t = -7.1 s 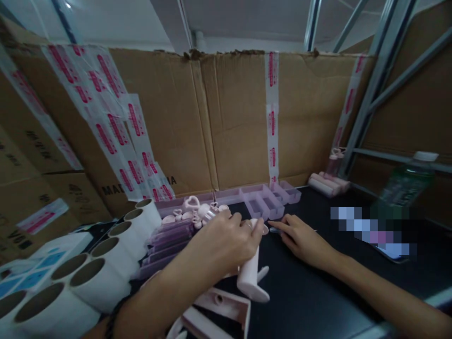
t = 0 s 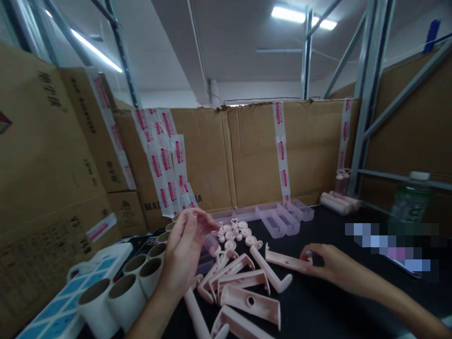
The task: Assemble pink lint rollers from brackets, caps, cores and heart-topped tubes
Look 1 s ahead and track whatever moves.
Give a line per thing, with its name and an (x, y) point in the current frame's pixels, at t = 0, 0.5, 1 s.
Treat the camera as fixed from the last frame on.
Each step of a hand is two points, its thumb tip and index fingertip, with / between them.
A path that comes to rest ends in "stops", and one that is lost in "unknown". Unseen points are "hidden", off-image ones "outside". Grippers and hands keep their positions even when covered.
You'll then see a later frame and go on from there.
pink roller bracket: (290, 263) (270, 258) (270, 258)
translucent heart-topped tube: (205, 223) (220, 227) (236, 233)
small screwdriver: (308, 255) (302, 243) hidden
left hand: (196, 216)/(204, 217) (203, 221)/(201, 227) (225, 229)/(217, 235)
right hand: (302, 263)/(302, 261) (305, 243)/(300, 236) (250, 228)/(255, 238)

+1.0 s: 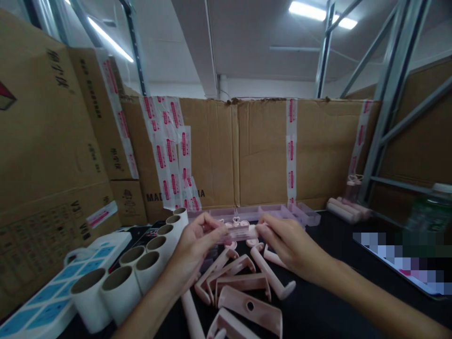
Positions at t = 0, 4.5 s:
left hand: (229, 228)/(220, 233) (206, 249)/(217, 244)
right hand: (257, 229)/(262, 240) (263, 214)/(259, 214)

